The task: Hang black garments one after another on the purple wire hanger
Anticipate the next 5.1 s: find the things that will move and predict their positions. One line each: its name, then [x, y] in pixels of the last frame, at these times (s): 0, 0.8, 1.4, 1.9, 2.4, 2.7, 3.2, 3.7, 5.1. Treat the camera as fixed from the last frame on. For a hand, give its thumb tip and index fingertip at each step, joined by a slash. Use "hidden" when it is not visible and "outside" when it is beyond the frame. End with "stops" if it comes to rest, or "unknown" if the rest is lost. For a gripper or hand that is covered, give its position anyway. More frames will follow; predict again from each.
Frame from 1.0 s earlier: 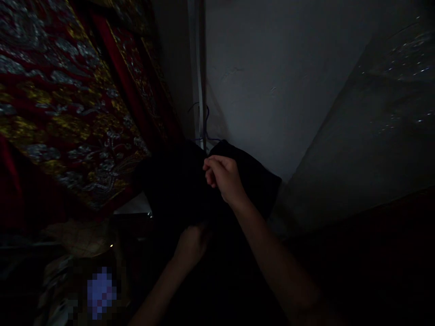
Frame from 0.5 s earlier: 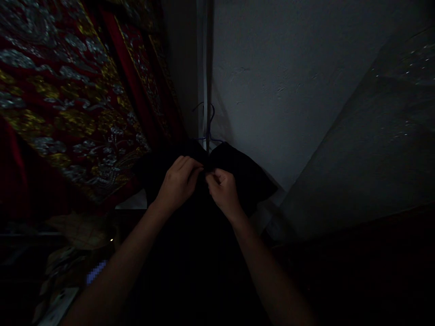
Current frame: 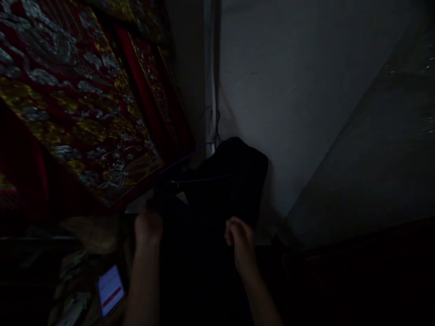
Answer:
black short-sleeved dress: [200, 244] [227, 269] [202, 253] [222, 252] [213, 257] [219, 251] [230, 241] [217, 234] [210, 227]
purple wire hanger: [215, 142] [215, 142] [215, 142] [237, 134] [234, 139] [223, 139] [217, 139] [217, 141] [209, 129]
left hand: [149, 198]/[151, 193] [227, 242]/[230, 241] [177, 228]/[178, 228] [175, 192]/[180, 180] [182, 189]/[176, 194] [189, 157]/[194, 154] [176, 154]/[180, 155] [174, 151]/[176, 152] [172, 181]/[161, 159]
right hand: [227, 220]/[228, 232] [244, 205]/[238, 214] [239, 171]/[247, 182] [263, 168]/[276, 184] [252, 175]/[264, 191] [271, 176]/[261, 174] unknown

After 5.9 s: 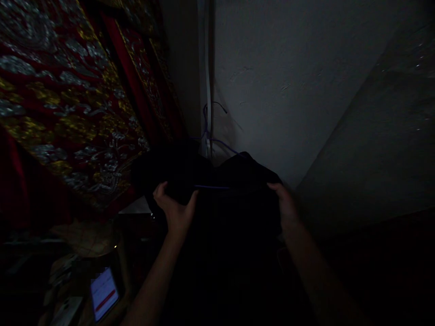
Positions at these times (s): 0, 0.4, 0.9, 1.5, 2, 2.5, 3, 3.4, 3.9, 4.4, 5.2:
black short-sleeved dress: [217, 240] [217, 245] [193, 237] [201, 234] [202, 233] [214, 238] [207, 243] [201, 255] [215, 285] [226, 268] [200, 256]
left hand: [194, 192]/[169, 182] [169, 215]/[165, 206] [177, 237]/[171, 224] [203, 253]/[204, 260] [201, 251]/[203, 258] [206, 234]/[211, 235] [198, 163]/[200, 164] [164, 207]/[169, 212] [217, 213]/[221, 210] [215, 242]/[220, 243] [162, 188]/[166, 185]
right hand: [266, 182]/[260, 183] [269, 208]/[275, 202] [196, 236]/[202, 253] [202, 238]/[202, 254] [200, 240]/[200, 248] [215, 162]/[212, 168] [212, 184]/[213, 188] [212, 219]/[215, 226] [221, 223]/[217, 217] [270, 165]/[262, 158] [239, 176]/[244, 186]

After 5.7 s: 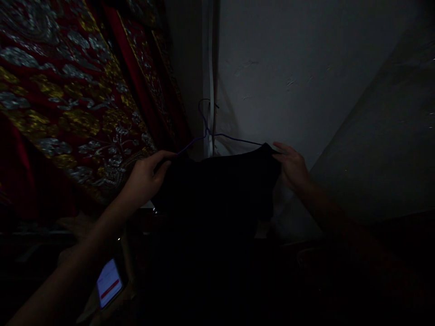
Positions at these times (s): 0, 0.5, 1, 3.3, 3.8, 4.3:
black short-sleeved dress: [207, 235] [224, 234] [211, 231] [211, 240] [209, 240] [204, 240]
purple wire hanger: [208, 135] [208, 135] [208, 135] [219, 138] stops
left hand: [170, 162]/[177, 157] [177, 161]/[176, 157] [167, 161]/[167, 164] [179, 228]/[178, 221] [187, 247]/[191, 242] unknown

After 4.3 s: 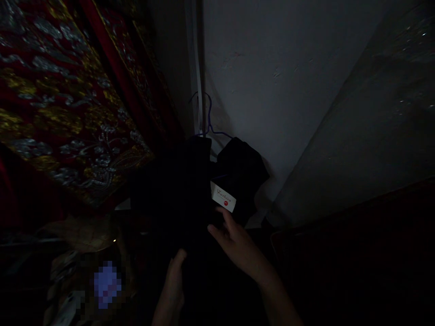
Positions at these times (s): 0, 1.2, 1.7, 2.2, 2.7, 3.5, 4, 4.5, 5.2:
black short-sleeved dress: [200, 234] [202, 232] [203, 233] [201, 234] [206, 229] [215, 228] [206, 229] [211, 242] [221, 262]
right hand: [210, 227]/[211, 218] [221, 231]/[228, 237] [218, 235]/[215, 233] [221, 199]/[220, 202] [222, 160]/[223, 165] [217, 156]/[217, 164] [213, 180]/[218, 185] [221, 225]/[225, 235] [238, 224]/[237, 229]

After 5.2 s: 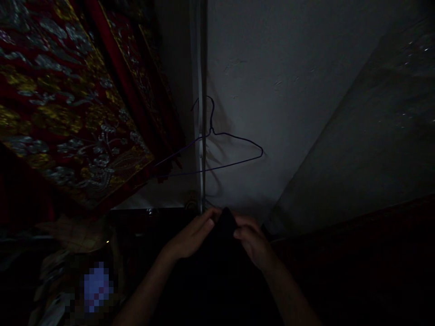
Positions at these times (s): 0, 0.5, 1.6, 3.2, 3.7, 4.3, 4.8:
black short-sleeved dress: [214, 272] [200, 259] [207, 244] [211, 234] [183, 268] [177, 264] [198, 227]
purple wire hanger: [212, 134] [212, 134] [224, 132] [211, 132] [180, 176] [144, 180] [195, 128]
left hand: [215, 220]/[226, 222] [182, 221]/[182, 224] [146, 194]/[151, 199] [152, 158]/[156, 153] [187, 174]/[189, 167] [142, 192]/[150, 196] [186, 129]/[191, 129]

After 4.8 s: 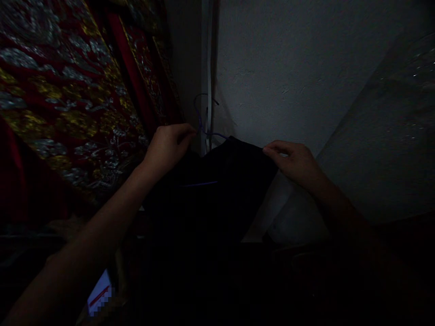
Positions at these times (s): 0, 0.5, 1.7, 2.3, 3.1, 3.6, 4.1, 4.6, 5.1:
black short-sleeved dress: [204, 231] [208, 238] [208, 241] [211, 239] [200, 242] [211, 272] [221, 293] [195, 266] [205, 256]
purple wire hanger: [205, 134] [206, 142] [206, 142] [206, 142] [206, 142] [206, 142] [206, 142] [206, 142] [215, 142]
left hand: [195, 135]/[199, 135] [196, 219]/[207, 207] [210, 248]/[215, 248] [210, 244]/[214, 246] unknown
right hand: [263, 149]/[261, 153] [276, 175]/[280, 173] [213, 240]/[218, 253] [224, 166]/[223, 177] [211, 204]/[213, 216] [218, 235]/[225, 228] [233, 214]/[228, 220] [223, 168]/[224, 181] [236, 178]/[249, 193]

